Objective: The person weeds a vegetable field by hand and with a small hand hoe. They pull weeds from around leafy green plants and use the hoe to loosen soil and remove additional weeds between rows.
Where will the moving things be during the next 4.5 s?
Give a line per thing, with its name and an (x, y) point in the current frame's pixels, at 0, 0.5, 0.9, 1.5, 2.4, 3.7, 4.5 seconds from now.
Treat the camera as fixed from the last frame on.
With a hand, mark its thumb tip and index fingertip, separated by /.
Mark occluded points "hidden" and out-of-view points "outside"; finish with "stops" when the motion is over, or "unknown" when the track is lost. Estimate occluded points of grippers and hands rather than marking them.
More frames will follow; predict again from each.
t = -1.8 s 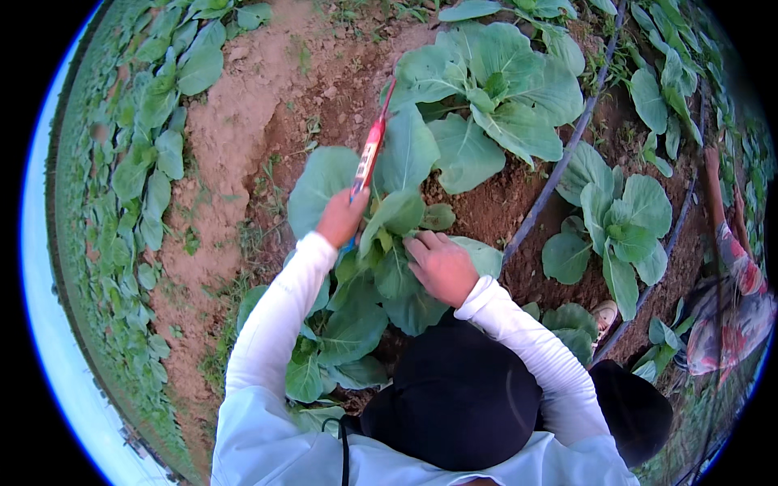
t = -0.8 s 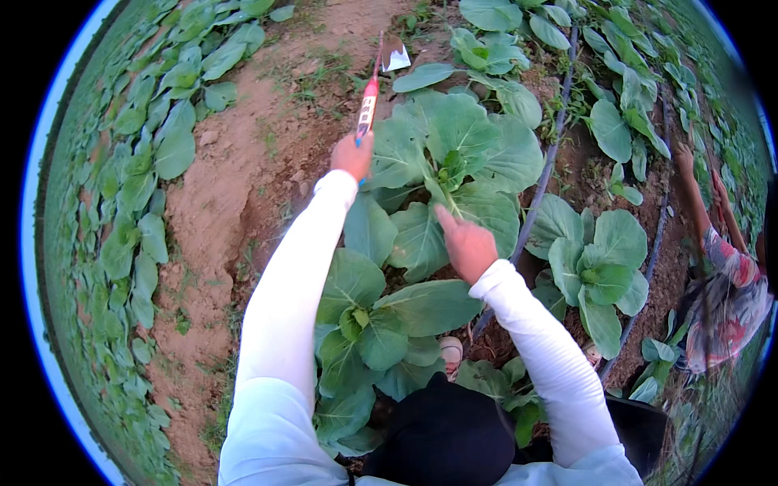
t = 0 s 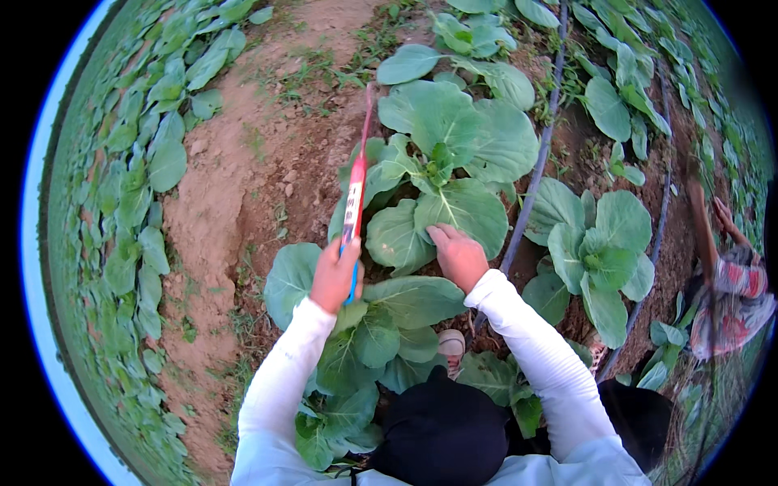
small hand hoe with red and blue handle: (357, 174) (334, 170) (318, 196) (347, 99) (308, 96) (367, 60) (351, 60)
left hand: (358, 238)/(359, 251) (325, 221)/(320, 227) (304, 260)/(303, 260) (341, 140)/(330, 149) (303, 139)/(290, 149) (372, 97)/(359, 106) (358, 100)/(352, 117)
right hand: (442, 249)/(433, 229) (446, 248)/(437, 231) (472, 257)/(475, 238) (463, 319)/(465, 310) (456, 332)/(461, 329) (452, 334)/(453, 327) (450, 333)/(451, 323)

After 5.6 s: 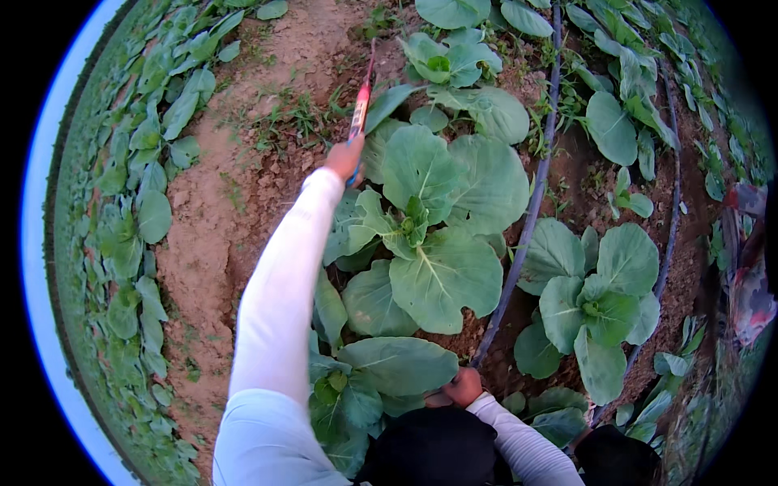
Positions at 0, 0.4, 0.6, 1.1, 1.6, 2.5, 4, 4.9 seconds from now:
small hand hoe with red and blue handle: (363, 96) (349, 143) (367, 62) (381, 113) (343, 123) (299, 123) (280, 194) (271, 226)
left hand: (362, 137)/(360, 158) (345, 197)/(345, 213) (372, 105)/(376, 131) (374, 162)/(374, 184) (339, 182)/(346, 205) (299, 182)/(299, 201) (280, 267)/(286, 282) (267, 283)/(273, 296)

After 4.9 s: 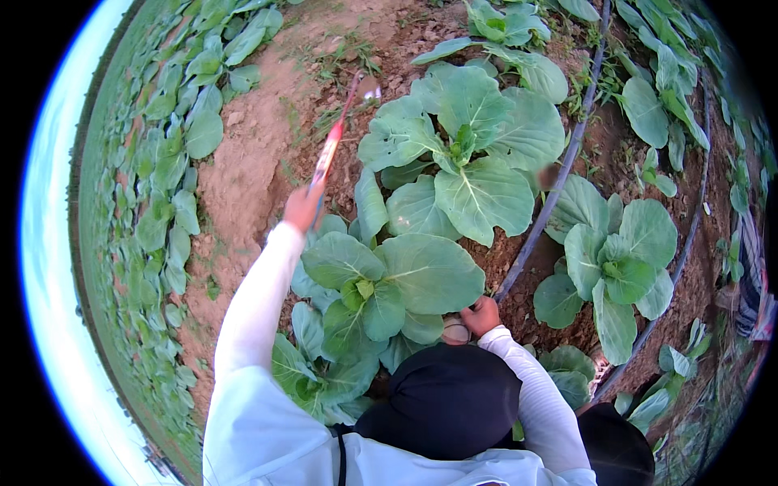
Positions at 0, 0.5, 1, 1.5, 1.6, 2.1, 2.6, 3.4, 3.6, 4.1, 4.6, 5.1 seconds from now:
small hand hoe with red and blue handle: (333, 137) (295, 173) (508, 150) (612, 209) (615, 195) (622, 173) (603, 240) (568, 275) (569, 287) (620, 163) (575, 209) (530, 308)
left hand: (319, 187)/(321, 203) (290, 242)/(295, 257) (470, 274)/(465, 262) (543, 306)/(550, 276) (534, 298)/(538, 276) (536, 290)/(538, 282) (555, 266)/(563, 237) (566, 254)/(562, 241) (566, 265)/(563, 251) (552, 265)/(552, 253) (522, 304)/(529, 280) (515, 293)/(519, 286)
right hand: (459, 303)/(463, 300) (463, 303)/(463, 297) (502, 286)/(505, 261) (568, 255)/(568, 254) (578, 236)/(578, 239) (597, 205)/(593, 213) (570, 280)/(565, 284) (536, 327)/(532, 328) (534, 340)/(530, 341) (592, 197)/(584, 205) (549, 258)/(542, 266) (500, 366)/(498, 368)

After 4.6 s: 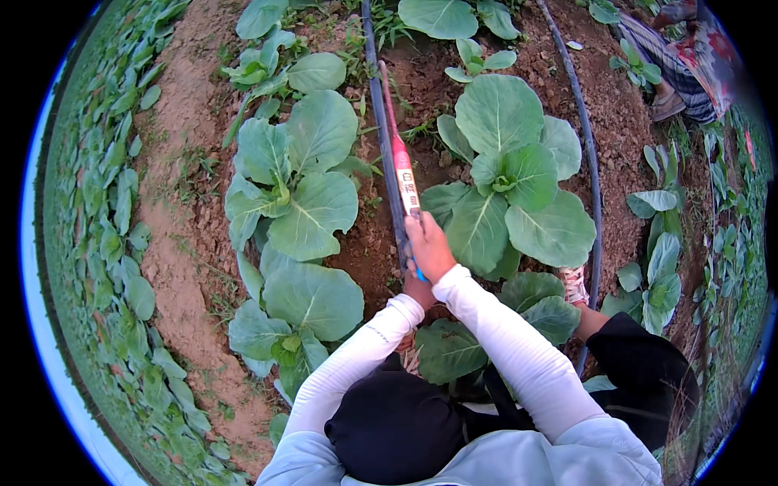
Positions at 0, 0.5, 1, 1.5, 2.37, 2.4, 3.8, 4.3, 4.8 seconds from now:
small hand hoe with red and blue handle: (401, 158) (440, 269) (425, 173) (387, 242) (366, 171) (364, 169) (389, 225) (398, 246) (427, 287)
bunch of thin green weeds: hidden hidden hidden hidden hidden hidden (369, 231) (351, 223) (394, 271)
left hand: (443, 267)/(432, 242) (417, 266)/(417, 258) (370, 148)/(366, 143) (303, 187)/(297, 172) (337, 147)/(322, 133) (337, 148)/(324, 132) (370, 239)/(366, 225) (365, 234)/(342, 220) (390, 276)/(378, 276)
right hand: (410, 218)/(412, 229) (451, 337)/(453, 339) (436, 254)/(440, 264) (409, 303)/(419, 300) (384, 239)/(394, 246) (381, 240)/(393, 247) (420, 293)/(431, 293) (428, 312)/(435, 310) (450, 344)/(457, 343)

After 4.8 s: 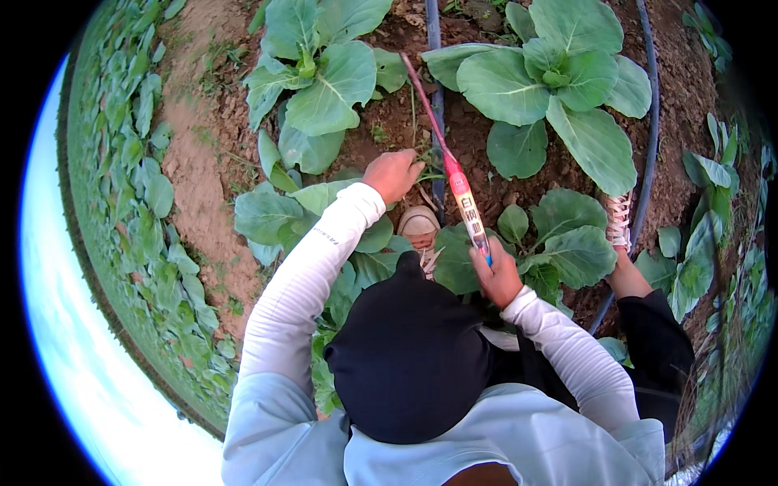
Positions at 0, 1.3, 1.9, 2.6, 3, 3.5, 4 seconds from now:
small hand hoe with red and blue handle: (458, 182) (424, 43) (389, 8) (406, 85) (372, 29) (347, 31) (361, 34)
bunch of thin green weeds: (424, 160) (394, 20) (360, 27) (350, 22) (342, 16) (313, 27) (336, 25)
left hand: (420, 165)/(406, 164) (364, 25)/(361, 25) (338, 6)/(327, 2) (336, 0)/(329, 16) outside (300, 8)/(292, 12) (328, 11)/outside
right hand: (473, 252)/(481, 252) (430, 122)/(433, 130) (390, 75)/(403, 86) (416, 152)/(420, 156) (382, 93)/(395, 101) (361, 91)/(376, 92) (385, 95)/(392, 104)

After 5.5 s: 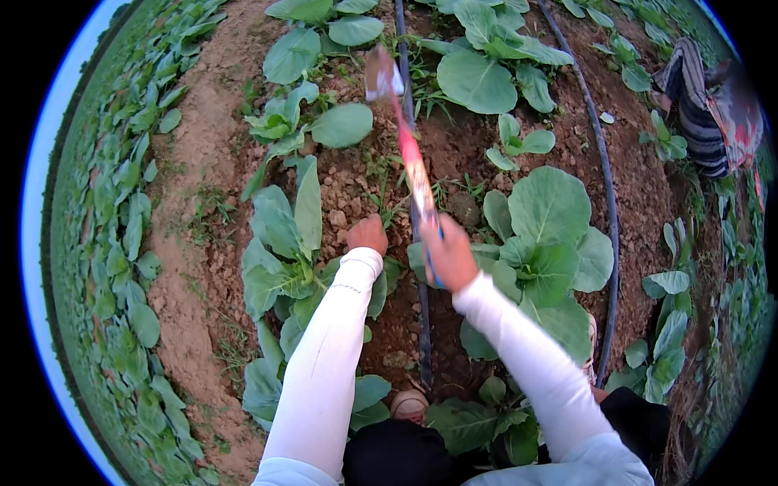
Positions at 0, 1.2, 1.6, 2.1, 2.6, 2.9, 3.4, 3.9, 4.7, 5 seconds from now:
small hand hoe with red and blue handle: (412, 156) (427, 112) (442, 133) (423, 141) (451, 105) (453, 157) (468, 167) (473, 160) (458, 155) (428, 136)
right hand: (424, 225)/(427, 238) (432, 160)/(429, 178) (448, 188)/(443, 206) (435, 191)/(432, 209) (457, 149)/(458, 167) (462, 219)/(460, 237) (479, 224)/(479, 240) (477, 225)/(478, 241) (458, 215)/(456, 234) (428, 191)/(423, 208)

